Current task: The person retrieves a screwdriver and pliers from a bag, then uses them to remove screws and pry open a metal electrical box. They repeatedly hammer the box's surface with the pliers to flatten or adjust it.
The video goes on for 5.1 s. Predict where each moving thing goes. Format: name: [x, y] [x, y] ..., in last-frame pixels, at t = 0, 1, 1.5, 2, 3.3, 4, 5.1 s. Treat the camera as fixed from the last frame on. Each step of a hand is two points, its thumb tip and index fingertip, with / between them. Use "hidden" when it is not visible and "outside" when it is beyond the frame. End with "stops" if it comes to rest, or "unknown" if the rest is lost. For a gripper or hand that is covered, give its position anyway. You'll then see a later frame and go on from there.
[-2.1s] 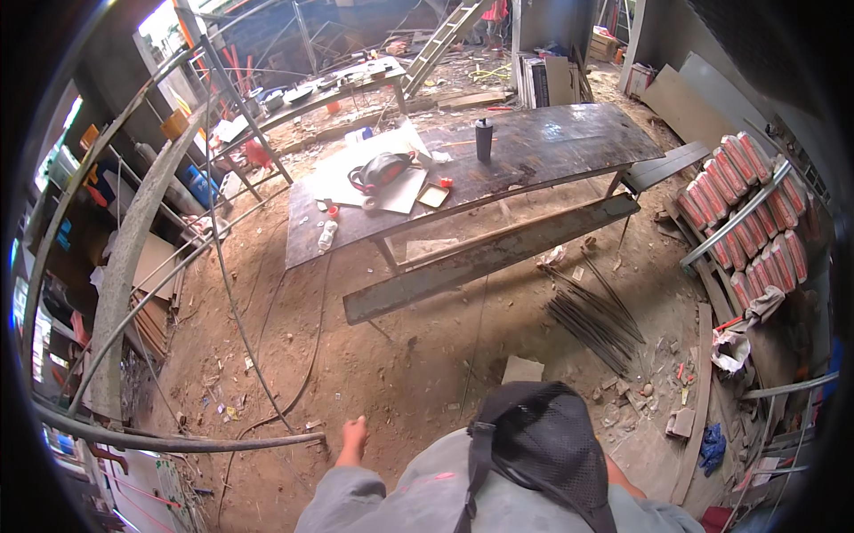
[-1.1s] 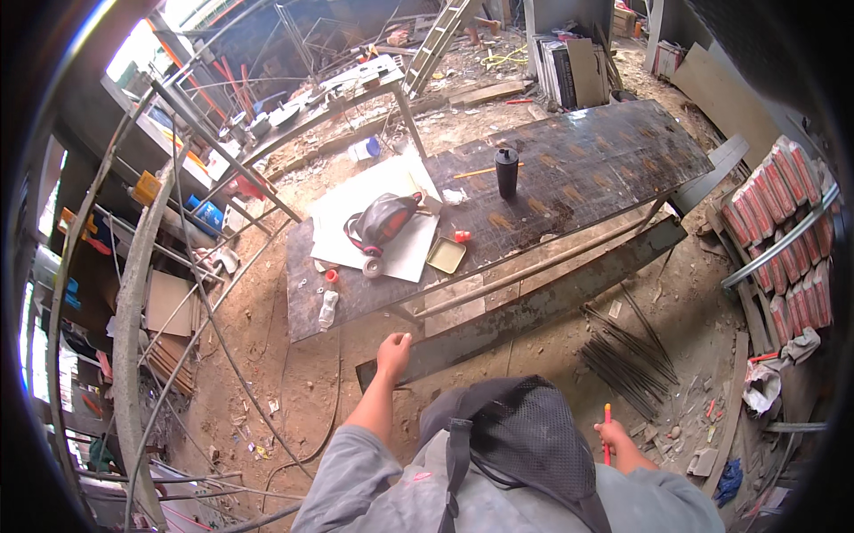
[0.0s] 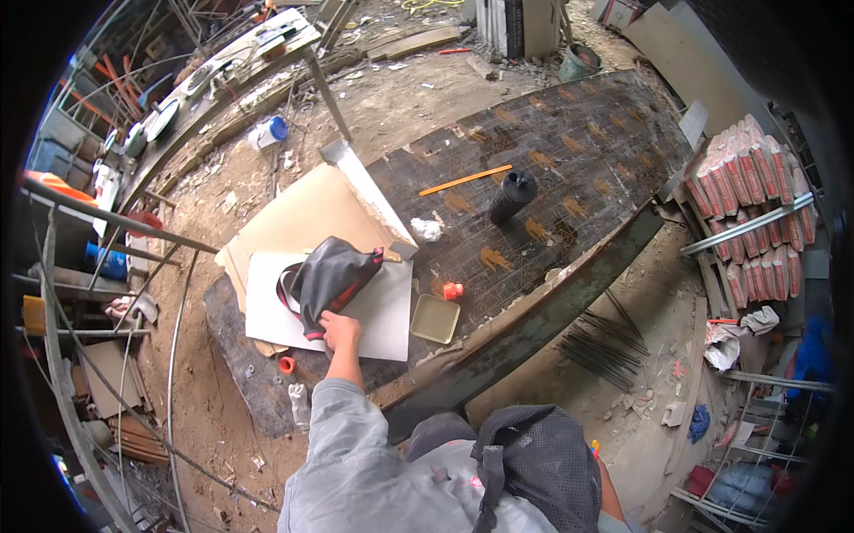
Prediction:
red and blue handled pliers: [595, 448] [595, 462] [596, 443] [589, 428] [524, 395] [476, 271] [480, 274]
black and red tool bag: [332, 278] [335, 277] [333, 279] [336, 282] [343, 271] [336, 297] [346, 289]
left hand: [347, 320]/[324, 315] [332, 309]/[333, 307] [335, 315]/[334, 317] [347, 320]/[339, 321] [367, 296]/[341, 275] [316, 317]/[310, 297] [330, 299]/[321, 299]
right hand: [577, 465]/[580, 465] [581, 471]/[580, 471] [576, 459]/[581, 459] [570, 450]/[576, 449] [517, 407]/[527, 400] [471, 282]/[489, 261] [365, 290]/[364, 280]

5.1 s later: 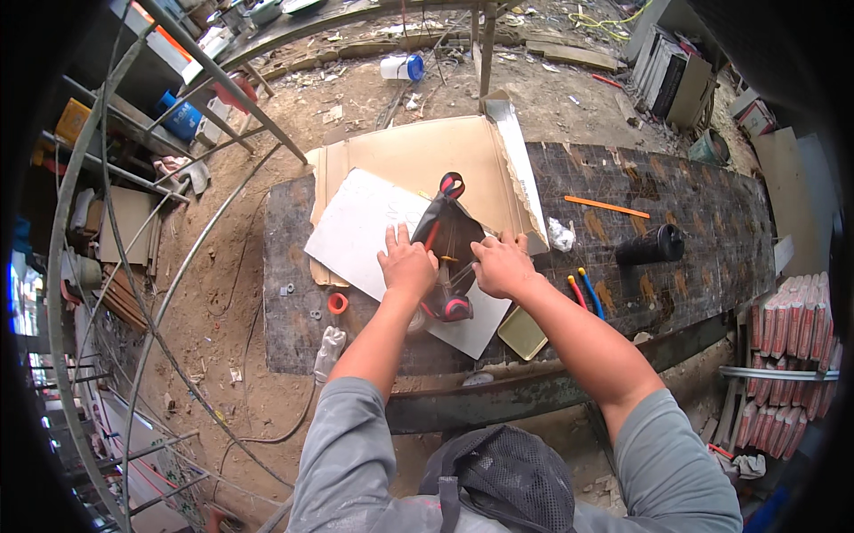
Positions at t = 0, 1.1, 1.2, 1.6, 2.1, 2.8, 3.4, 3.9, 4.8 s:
red and blue handled pliers: [587, 296] [587, 296] [587, 296] [587, 296] [587, 296] [563, 455] outside outside outside
yellow-handled screwdriver: hidden hidden hidden [477, 234] [523, 322] [608, 451] outside outside hidden
left hand: [429, 255]/[417, 250] [421, 222]/[425, 205] [421, 222]/[427, 206] [441, 222]/[441, 210] [507, 326]/[527, 325] [594, 443]/[611, 459] outside outside outside
right hand: [478, 265]/[479, 254] [438, 227]/[439, 224] [439, 228]/[438, 225] [474, 229]/[467, 219] [585, 334]/[614, 313] [553, 465]/[546, 473] outside outside outside

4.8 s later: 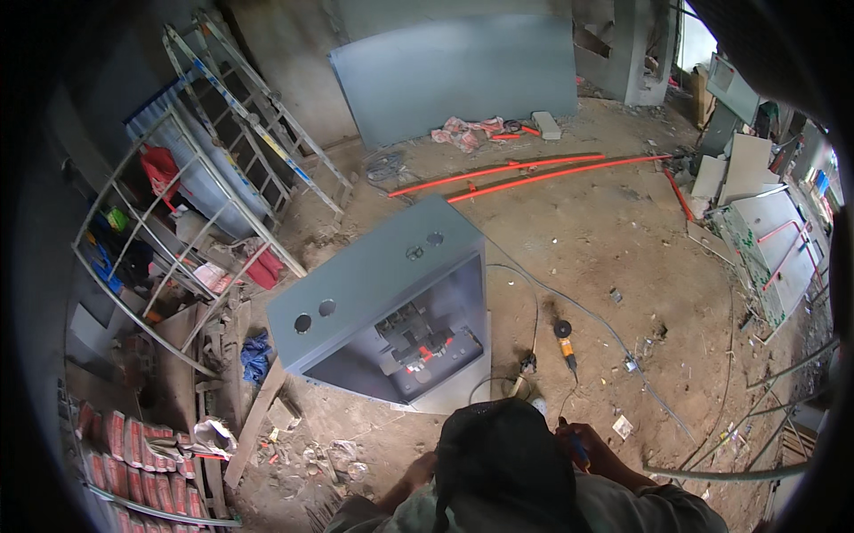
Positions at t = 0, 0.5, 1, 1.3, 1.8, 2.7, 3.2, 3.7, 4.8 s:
red and blue handled pliers: [571, 445] [605, 362] [597, 337] [592, 320] [565, 252] [465, 186] [519, 217] [527, 253] [545, 275]
yellow-handled screwdriver: [365, 423] [331, 220] [387, 203] [389, 202] [410, 199] [431, 218] [461, 278] [459, 290] [435, 290]
left hand: [442, 462]/[439, 464] [351, 211]/[356, 227] [403, 186]/[398, 205] [406, 187]/[402, 202] [435, 194]/[421, 204] [455, 224]/[450, 220] [475, 284]/[466, 276] [468, 300]/[466, 278] [457, 297]/[451, 294]
right hand: [566, 429]/[565, 434] [600, 350]/[598, 351] [594, 350]/[593, 349] [591, 332]/[586, 326] [560, 254]/[551, 231] [480, 217]/[456, 160] [525, 239]/[499, 190] [527, 272]/[508, 233] [545, 291]/[528, 268]

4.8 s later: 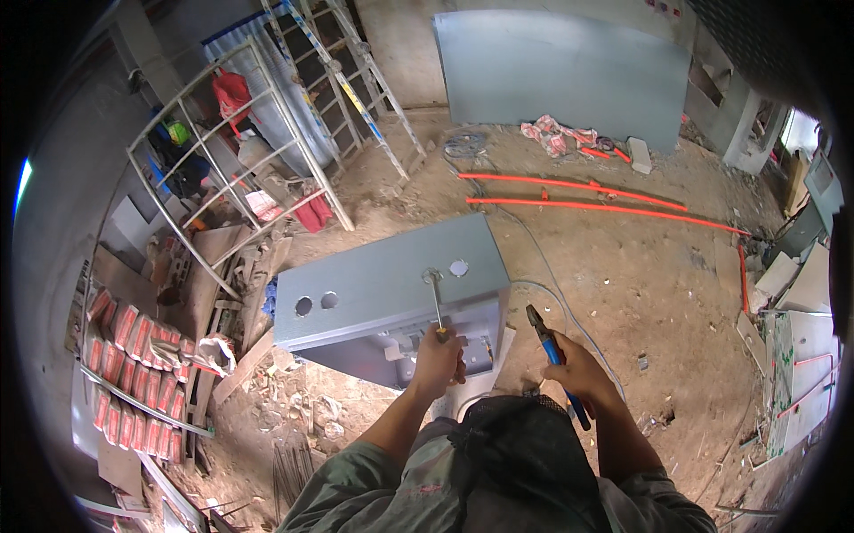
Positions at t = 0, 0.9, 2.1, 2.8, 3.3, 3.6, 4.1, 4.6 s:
red and blue handled pliers: [555, 360] [545, 372] [527, 391] [552, 394] [532, 348] [512, 351] [529, 344] [487, 328]
yellow-handled screwdriver: [440, 324] [416, 326] [424, 323] [412, 313] [422, 316] [420, 322] [422, 318] [367, 296]
left hand: [460, 340]/[456, 334] [422, 309]/[430, 321] [427, 331]/[420, 335] [422, 322]/[411, 309] [427, 320]/[424, 326] [426, 329]/[421, 331] [426, 325]/[428, 330] [364, 305]/[375, 295]
right hand: [549, 373]/[545, 338] [537, 386]/[539, 355] [517, 400]/[517, 384] [543, 400]/[539, 387] [522, 360]/[522, 327] [502, 362]/[495, 341] [524, 348]/[506, 325] [483, 333]/[471, 323]

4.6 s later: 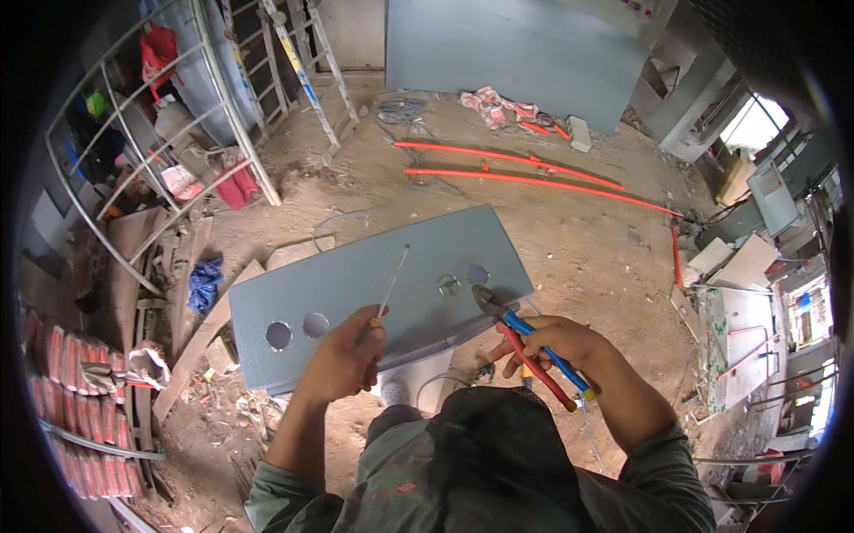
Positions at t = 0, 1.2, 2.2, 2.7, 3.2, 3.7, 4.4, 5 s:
red and blue handled pliers: [528, 344] [504, 313] [515, 384] [569, 441] [570, 453] [567, 456] stops
yellow-handled screwdriver: [378, 317] [355, 311] [361, 307] [389, 365] [410, 308] [413, 300] [419, 298] [411, 291]
left hand: [380, 332]/[383, 313] [357, 324]/[359, 299] [360, 316]/[368, 304] [416, 326]/[416, 338] [436, 291]/[426, 302] [437, 288]/[429, 300] [439, 282]/[433, 300] [431, 276]/[427, 298]
right hand: [531, 352]/[502, 336] [477, 309]/[487, 328] [507, 393]/[495, 378] [564, 444]/[552, 432] [566, 452]/[555, 445] stops

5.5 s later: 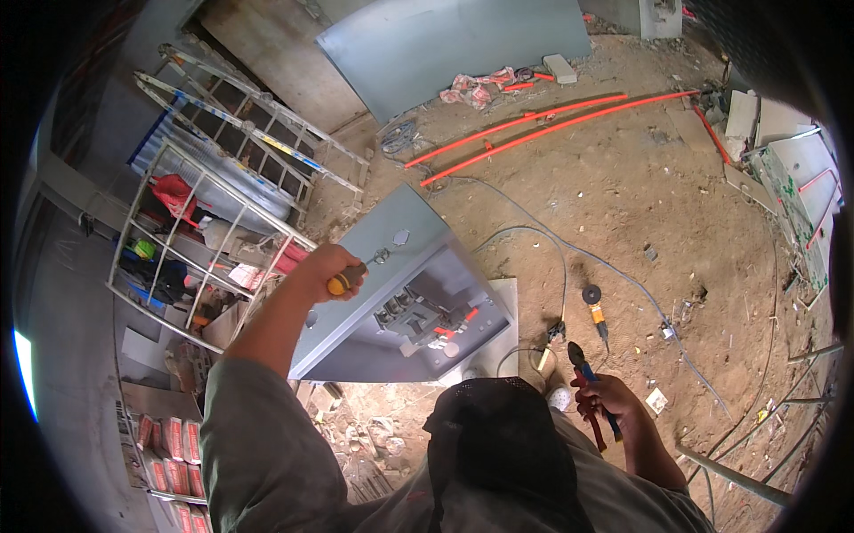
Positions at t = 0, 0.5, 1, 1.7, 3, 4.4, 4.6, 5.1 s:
red and blue handled pliers: [591, 390] [586, 387] [572, 377] [530, 311] [571, 370] [425, 294] [406, 282] [396, 269]
yellow-handled screwdriver: [351, 277] [402, 289] [404, 286] [417, 295] [421, 292] [331, 304] [328, 292] [332, 292]
left hand: [358, 256]/[366, 270] [407, 290]/[400, 289] [419, 286]/[421, 285] [425, 281]/[423, 280] [427, 278]/[426, 283] [335, 310]/[326, 298] stops
right hand: [585, 392]/[575, 386] [577, 390]/[570, 385] [563, 381]/[561, 379] [523, 318]/[514, 313] [559, 379]/[557, 377] [420, 300]/[421, 295] [396, 283]/[409, 284] [384, 272]/[403, 277]

